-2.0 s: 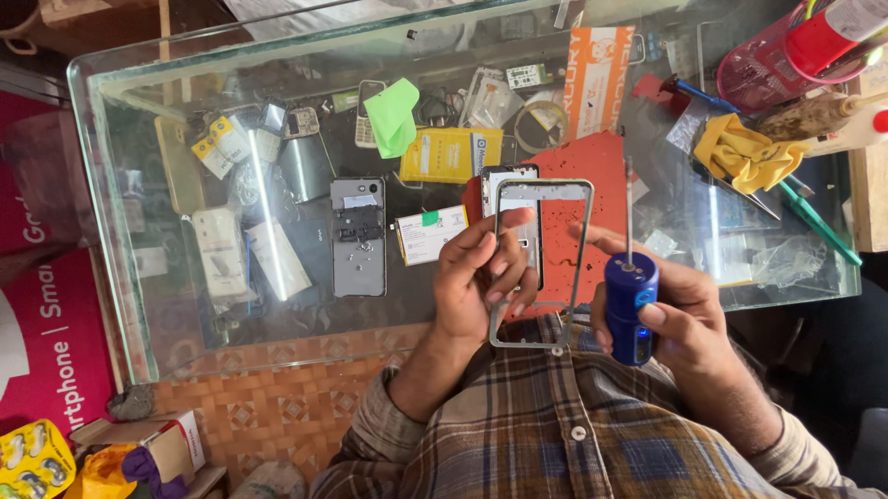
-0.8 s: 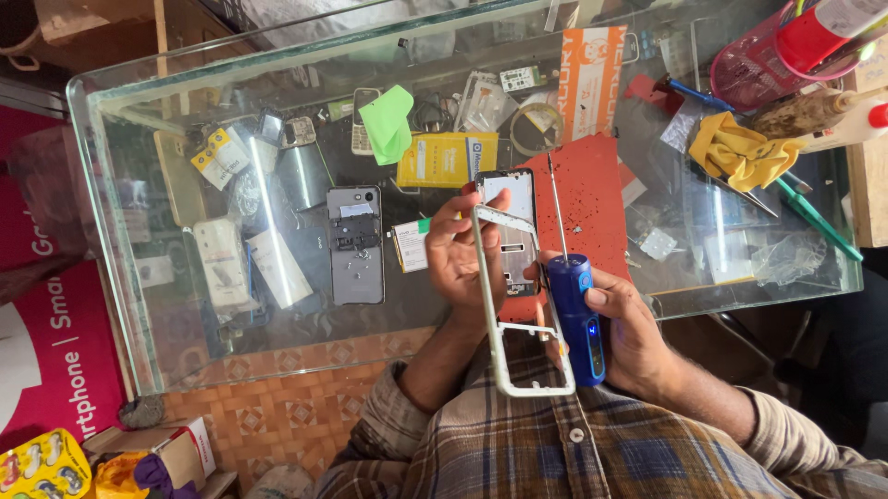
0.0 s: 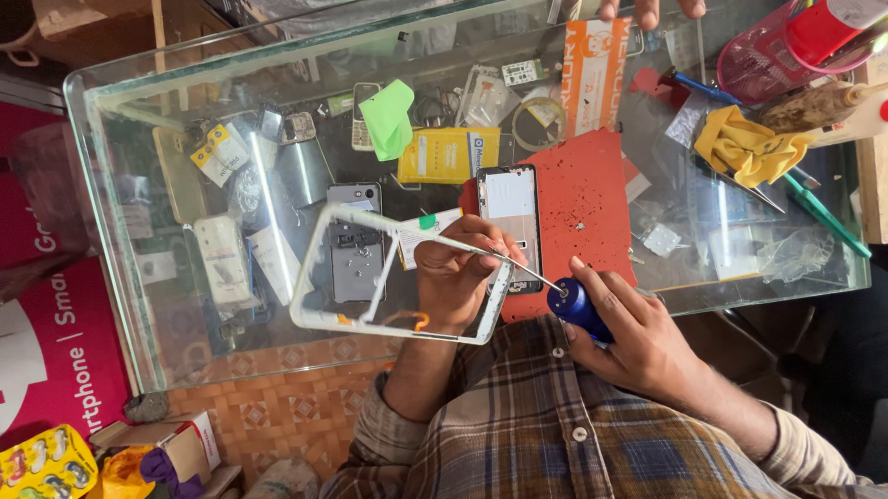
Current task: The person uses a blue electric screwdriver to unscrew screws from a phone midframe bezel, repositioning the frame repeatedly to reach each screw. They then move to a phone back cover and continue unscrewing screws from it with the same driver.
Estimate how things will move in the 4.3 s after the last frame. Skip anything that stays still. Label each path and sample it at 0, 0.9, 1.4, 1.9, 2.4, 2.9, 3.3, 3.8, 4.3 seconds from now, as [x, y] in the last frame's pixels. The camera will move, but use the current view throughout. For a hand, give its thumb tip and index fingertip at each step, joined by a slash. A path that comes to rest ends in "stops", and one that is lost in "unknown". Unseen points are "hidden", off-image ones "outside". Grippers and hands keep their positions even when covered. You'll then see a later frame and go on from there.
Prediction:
white phone midframe bezel: [402, 274] [403, 256] [410, 268] [417, 274] [439, 298] [418, 266] [451, 287] [461, 272] [432, 235]
blue electric screwdriver: [580, 308] [577, 325] [577, 317] [578, 322] [577, 326] [613, 318] [602, 300] [594, 297] [575, 315]
left hand: [493, 268]/[490, 247] [506, 284]/[510, 269] [507, 277]/[508, 266] [513, 288]/[514, 281] [524, 291]/[524, 282] [514, 278]/[521, 268] [540, 271]/[539, 261] [526, 263]/[524, 252] [488, 251]/[497, 237]
right hand: [574, 328]/[580, 261] [577, 347]/[572, 278] [573, 334]/[581, 272] [572, 336]/[582, 277] [573, 340]/[583, 280] [613, 359]/[600, 275] [571, 301]/[575, 256] [568, 297]/[567, 258] [571, 335]/[578, 268]

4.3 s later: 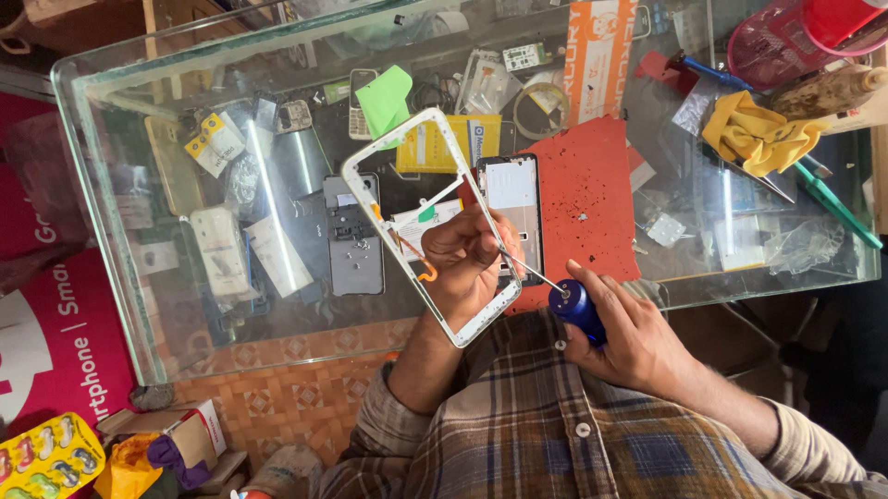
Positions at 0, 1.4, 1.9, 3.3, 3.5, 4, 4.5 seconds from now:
white phone midframe bezel: [431, 227] [454, 214] [460, 215] [465, 206] [469, 202] [430, 212] [494, 299]
blue electric screwdriver: [577, 308] [571, 311] [572, 309] [584, 301] [583, 301] [612, 300] [621, 273]
left hand: [489, 244]/[498, 229] [486, 255]/[491, 234] [486, 246]/[495, 234] [483, 241]/[488, 226] [485, 246]/[489, 230] [482, 236]/[490, 232] [485, 225]/[504, 202]
right hand: [573, 327]/[580, 260] [568, 328]/[575, 265] [570, 327]/[575, 262] [586, 318]/[582, 259] [587, 316]/[583, 258] [599, 314]/[603, 257] [590, 292]/[588, 241]

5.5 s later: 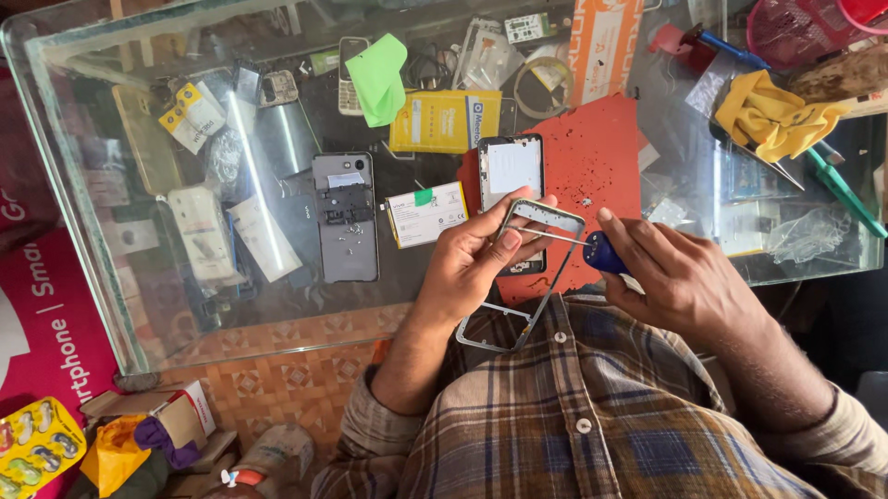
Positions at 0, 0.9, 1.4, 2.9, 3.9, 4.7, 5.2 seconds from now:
white phone midframe bezel: [520, 276] [522, 279] [521, 278] [520, 283] [523, 289] [526, 301] [523, 309]
blue electric screwdriver: [608, 254] [606, 258] [605, 255] [625, 253] [632, 252] [674, 236] [679, 227]
left hand: [516, 233]/[527, 186] [515, 234]/[535, 195] [514, 234]/[533, 196] [522, 237]/[537, 193] [531, 237]/[540, 207] [548, 255]/[564, 234] [556, 270]/[571, 239]
right hand: [610, 275]/[603, 208] [606, 281]/[604, 212] [608, 277]/[608, 208] [629, 276]/[626, 207] [636, 279]/[629, 210] [698, 245]/[654, 198] [702, 244]/[651, 188]

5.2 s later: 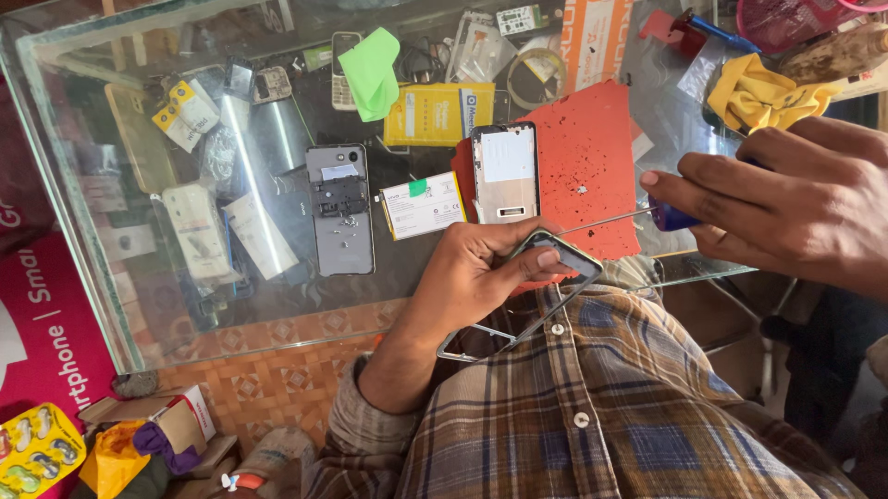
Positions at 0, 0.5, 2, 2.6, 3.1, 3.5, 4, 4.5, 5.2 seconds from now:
white phone midframe bezel: [520, 297] [522, 301] [514, 296] [498, 277] [484, 286] [485, 288] [490, 287] [504, 260] [568, 196]
blue electric screwdriver: [674, 212] [683, 216] [651, 228] [666, 220] [616, 260] [623, 257] [614, 254] [655, 229] [580, 241]
left hand: [553, 257]/[567, 226] [555, 261]/[571, 241] [548, 262]/[559, 234] [510, 222]/[526, 198] [500, 228]/[494, 214] [507, 231]/[515, 217] [517, 232]/[524, 218] [531, 201]/[529, 177] [593, 172]/[607, 180]
right hand: [697, 229]/[646, 174] [714, 234]/[644, 182] [669, 251]/[638, 189] [658, 238]/[659, 166] [619, 276]/[617, 212] [624, 275]/[623, 208] [614, 272]/[613, 207] [645, 249]/[665, 179] [606, 265]/[616, 203]

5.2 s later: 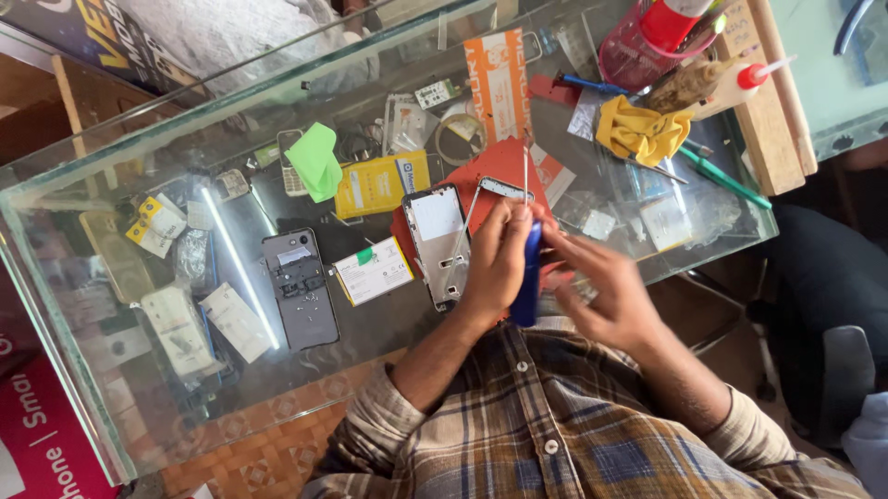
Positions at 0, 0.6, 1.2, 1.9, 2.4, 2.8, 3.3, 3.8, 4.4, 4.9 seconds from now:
blue electric screwdriver: [527, 270] [506, 303] [484, 303] [478, 312] [488, 316] [471, 312] [451, 307] [461, 324] [560, 251] [582, 228]
metal tweezers: [666, 173] [641, 206] [602, 223] [540, 240] [539, 248] [580, 215] [627, 178] [645, 175] [669, 171] [669, 171]
left hand: [523, 208]/[540, 212] [507, 235]/[523, 249] [506, 271]/[509, 282] [496, 286]/[497, 294] [508, 295]/[501, 304] [485, 318]/[485, 332] [472, 283]/[477, 302] [457, 267]/[476, 278] outside/[452, 312] [681, 470]/[705, 349]
right hand: [555, 287]/[549, 231] [648, 206]/[661, 202] [596, 235]/[602, 212] [557, 248]/[535, 235] [550, 251]/[544, 261] [699, 156]/[681, 180] [615, 177]/[626, 178] [616, 187]/[629, 155] [549, 266]/[533, 231] [573, 233]/[557, 195]

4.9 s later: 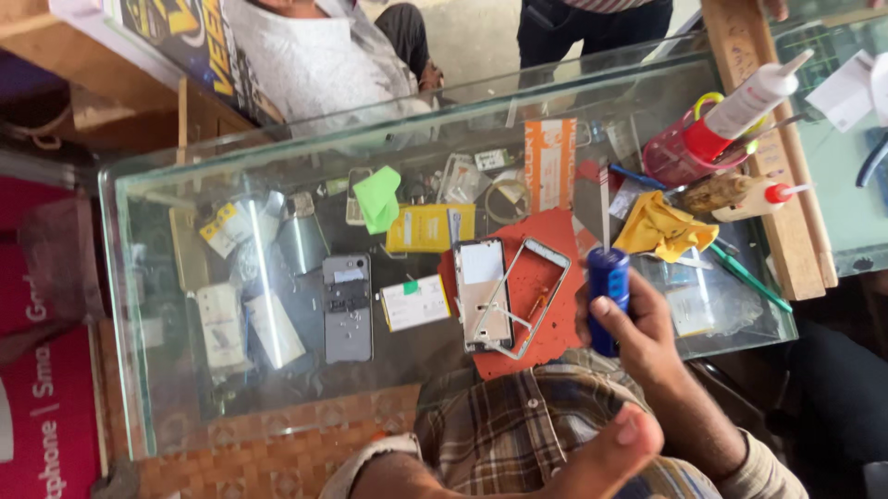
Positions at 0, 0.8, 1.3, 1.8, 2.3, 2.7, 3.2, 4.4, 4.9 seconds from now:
white phone midframe bezel: [522, 298] [522, 298] [538, 309] [493, 337] [461, 338] [457, 341] [459, 343] [463, 348] [460, 351]
blue electric screwdriver: [606, 299] [573, 257] [616, 261] [569, 293] [587, 333] stops
left hand: outside/[711, 430] outside/[638, 401] [443, 263]/[458, 246] [536, 279]/[538, 262] [495, 279]/[491, 250] [496, 284]/[497, 259] [503, 289]/[507, 266] [500, 291]/[502, 268] [508, 300]/[516, 281]
right hand: [597, 302]/[587, 265] [554, 266]/[583, 240] [575, 265]/[608, 244] [541, 298]/[570, 263] [583, 351]/[586, 292] stops

